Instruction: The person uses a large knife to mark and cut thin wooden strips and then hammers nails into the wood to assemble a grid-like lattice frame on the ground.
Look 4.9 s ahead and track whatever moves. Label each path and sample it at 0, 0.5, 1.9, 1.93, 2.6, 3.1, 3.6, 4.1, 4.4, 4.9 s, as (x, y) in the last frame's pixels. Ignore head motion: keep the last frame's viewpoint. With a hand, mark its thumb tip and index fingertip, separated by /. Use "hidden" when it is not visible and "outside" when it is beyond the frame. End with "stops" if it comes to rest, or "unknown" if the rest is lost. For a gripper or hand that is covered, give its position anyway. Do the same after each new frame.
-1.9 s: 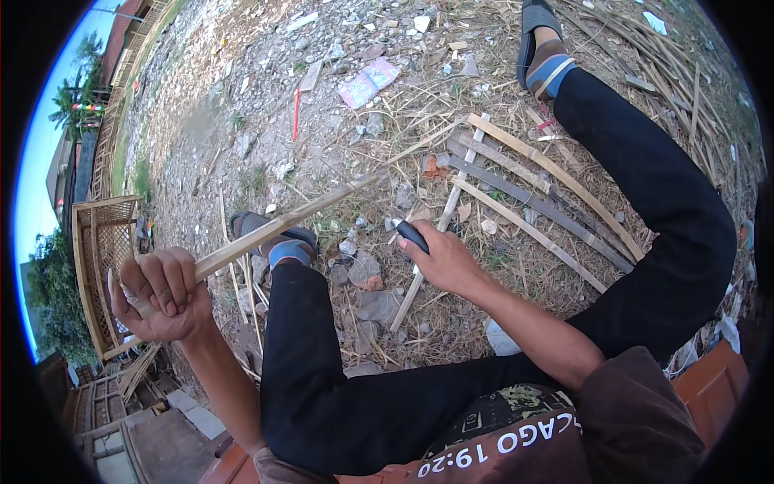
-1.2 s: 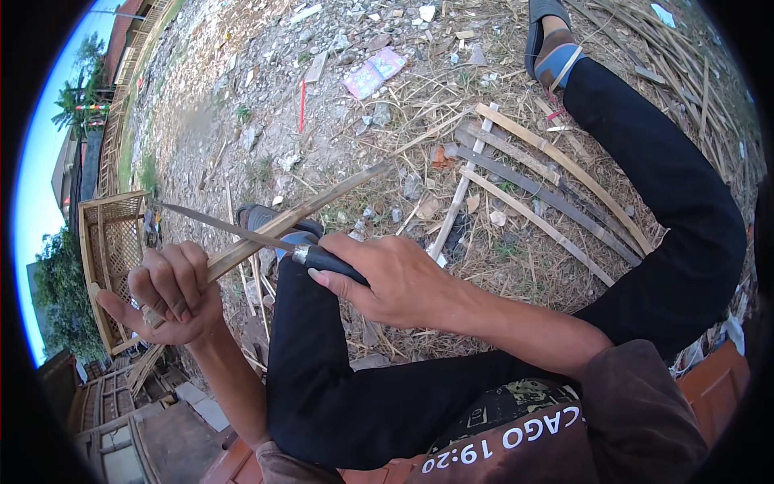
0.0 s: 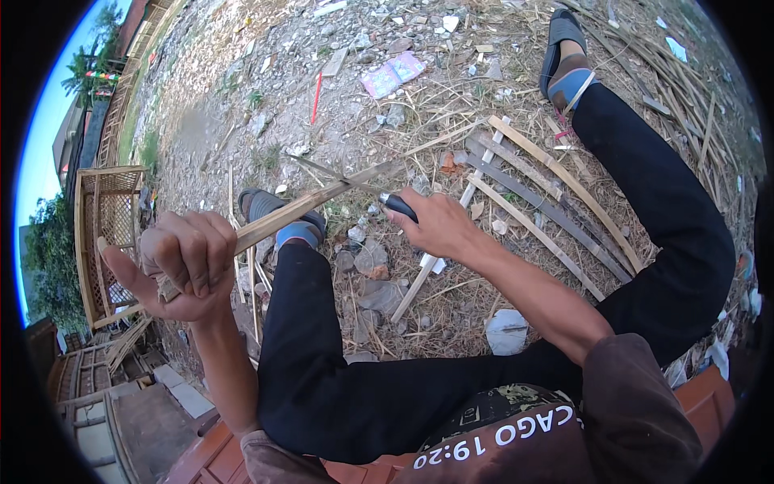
large black-handled knife: (360, 188) (352, 187) (385, 185) (364, 188) (412, 178) (290, 232) (339, 210) (299, 236) (291, 239) (310, 213)
left hand: (97, 251)/(171, 290) (96, 248)/(168, 288) (97, 243)/(160, 285) (95, 241)/(157, 282) (95, 240)/(157, 279) (104, 245)/(168, 293) (110, 253)/(177, 302) (108, 245)/(173, 294) (113, 232)/(175, 282) (106, 241)/(160, 291)
right hand: (379, 226)/(395, 217) (391, 213)/(403, 215) (410, 201)/(430, 209) (407, 202)/(425, 211) (423, 197)/(444, 209) (343, 260)/(358, 248) (366, 242)/(380, 232) (353, 273)/(367, 257) (353, 265)/(366, 253) (354, 252)/(372, 242)

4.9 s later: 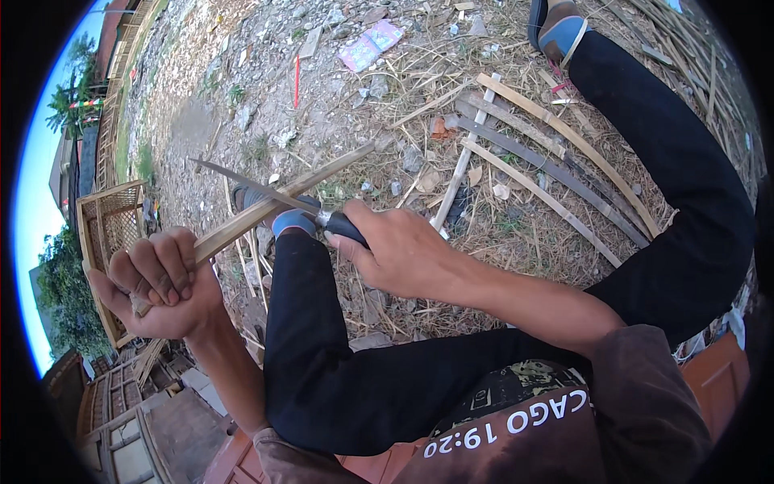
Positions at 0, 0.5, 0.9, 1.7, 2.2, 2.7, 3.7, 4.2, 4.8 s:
large black-handled knife: (294, 202) (313, 202) (300, 214) (341, 173) (321, 189) (353, 170) (383, 160) (376, 154) (414, 162)
left hand: (93, 270)/(149, 308) (77, 291)/(131, 326) (82, 279)/(136, 314) (82, 270)/(134, 308) (86, 276)/(138, 311) (81, 266)/(136, 299) (78, 272)/(137, 304) (79, 275)/(139, 309) (79, 269)/(138, 299)
right hand: (344, 236)/(364, 223) (354, 241)/(373, 228) (347, 251)/(368, 237) (365, 206)/(384, 201) (376, 200)/(394, 196) (386, 205)/(401, 200) (410, 188)/(430, 192) (414, 188)/(432, 191) (431, 184)/(449, 190)

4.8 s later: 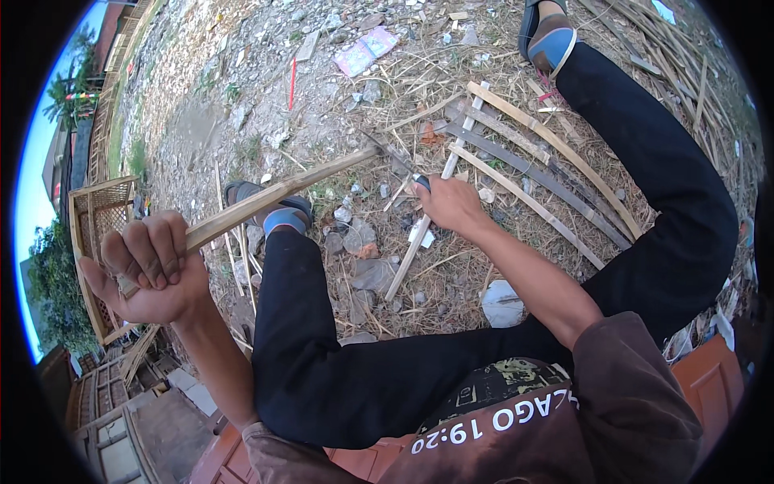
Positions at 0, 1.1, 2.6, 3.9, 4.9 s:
large black-handled knife: (399, 165) (283, 154) (314, 174) (365, 159) (323, 172)
thin wooden strip: (269, 196) (220, 241) (266, 171) (233, 181) (227, 204)
left hand: (77, 254)/(132, 285) (82, 280)/(100, 265) (214, 164)/(231, 189) (154, 182)/(170, 211) (150, 228)/(172, 245)
right hand: (415, 185)/(433, 192) (337, 215)/(345, 183) (357, 208)/(370, 200) (385, 188)/(401, 189) (353, 201)/(370, 196)

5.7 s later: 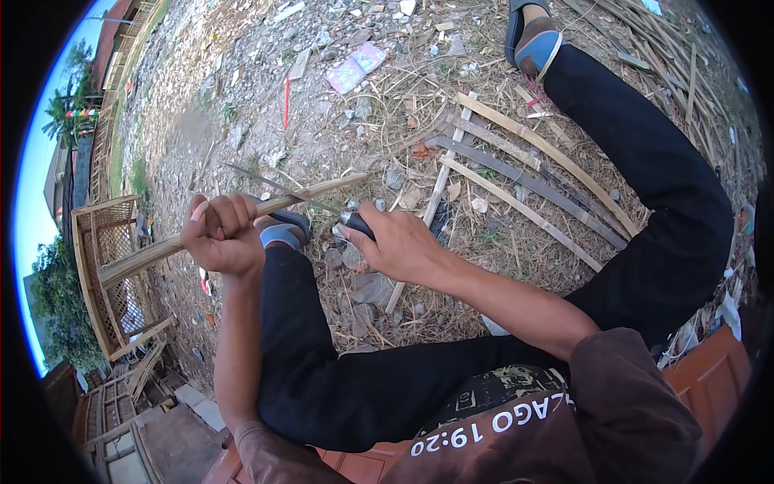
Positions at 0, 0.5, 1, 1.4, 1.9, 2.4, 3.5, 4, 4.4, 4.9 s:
large black-handled knife: (317, 203) (319, 203) (363, 157) (348, 185) (347, 171) (366, 130) (341, 152) (278, 223) (315, 188) (307, 198)
thin wooden strip: (260, 209) (249, 209) (256, 199) (303, 218) (354, 223) (356, 194) (233, 206) (238, 215) (242, 211) (243, 221)
left hand: (194, 213)/(210, 233) (172, 211)/(195, 239) (173, 179)/(194, 191) (206, 173)/(226, 178) (265, 168)/(245, 148) (363, 282)/(385, 267) (117, 208)/(157, 234) (118, 219)/(169, 243) (123, 217)/(174, 240) (138, 230)/(184, 252)
right hand: (348, 232)/(370, 224) (358, 232)/(373, 223) (376, 210)/(395, 189) (388, 254)/(393, 225) (376, 250)/(388, 223) (358, 194)/(381, 185) (376, 203)/(388, 176) (328, 270)/(346, 246) (350, 233)/(368, 217) (355, 242)/(372, 230)

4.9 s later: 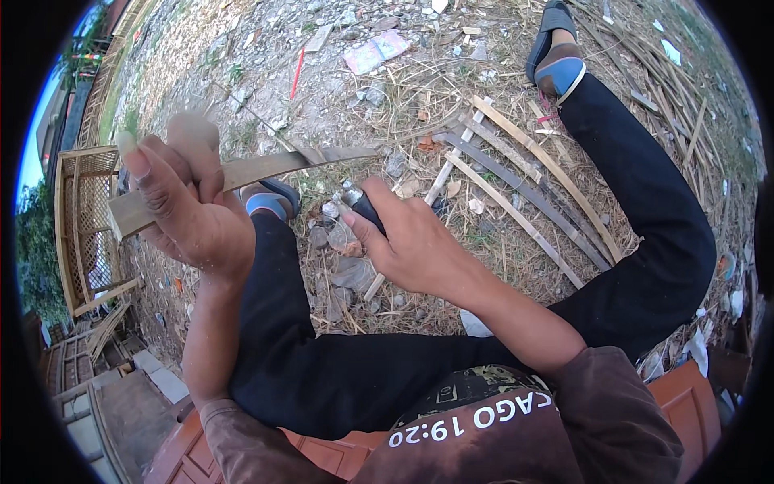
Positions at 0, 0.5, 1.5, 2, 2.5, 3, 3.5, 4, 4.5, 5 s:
large black-handled knife: (314, 165) (303, 165) (308, 167) (292, 175) (303, 170) (446, 164) (485, 165) (457, 237) (473, 256) (497, 274)
thin wooden strip: (256, 168) (267, 171) (269, 151) (268, 152) (279, 151) (330, 101) (272, 105) outside outside (357, 20)
left hand: (136, 155)/(181, 193) (127, 176)/(178, 204) (91, 182)/(155, 180) (88, 197)/(149, 180) (82, 196)/(145, 177) (130, 105)/(167, 93) (128, 97)/(146, 98) (127, 28)/(164, 19) outside (135, 17)/(143, 13)
right hand: (358, 217)/(375, 209) (339, 214)/(361, 204) (343, 224)/(355, 205) (324, 222)/(344, 213) (327, 207)/(346, 198) (448, 197)/(461, 194) (486, 202)/(496, 197) (487, 267)/(487, 248) (518, 276)/(512, 267) (538, 278)/(534, 276)

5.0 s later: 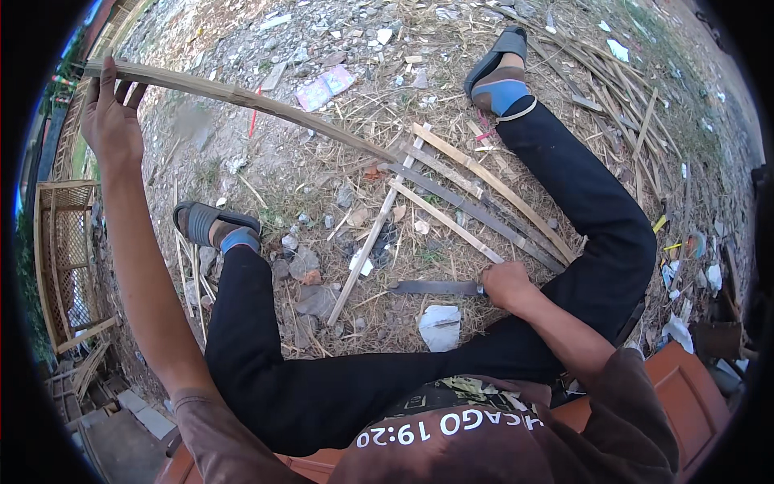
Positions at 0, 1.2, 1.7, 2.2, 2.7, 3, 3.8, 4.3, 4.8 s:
large black-handled knife: (453, 288) (451, 289) (451, 289) (446, 294) (424, 310) (501, 190) (629, 161) (634, 169) (634, 169)
thin wooden strip: (260, 103) (430, 230) (446, 236) (452, 240) (461, 246) (461, 246) (461, 246) (492, 269) (488, 276)
left hand: (111, 63)/(117, 59) (363, 197)/(364, 199) (389, 204)/(372, 195) (352, 187)/(350, 186) (300, 180)/(303, 175) (290, 187)/(290, 184) (330, 190)/(325, 185) (348, 200)/(341, 192) (353, 202)/(345, 194)
right hand: (495, 287)/(492, 286) (475, 258)/(480, 254) (474, 277)/(478, 270) (470, 304)/(472, 293) (450, 310)/(452, 307) (497, 233)/(505, 229) (615, 168)/(618, 172) (559, 298)/(565, 290) (545, 318)/(555, 306)

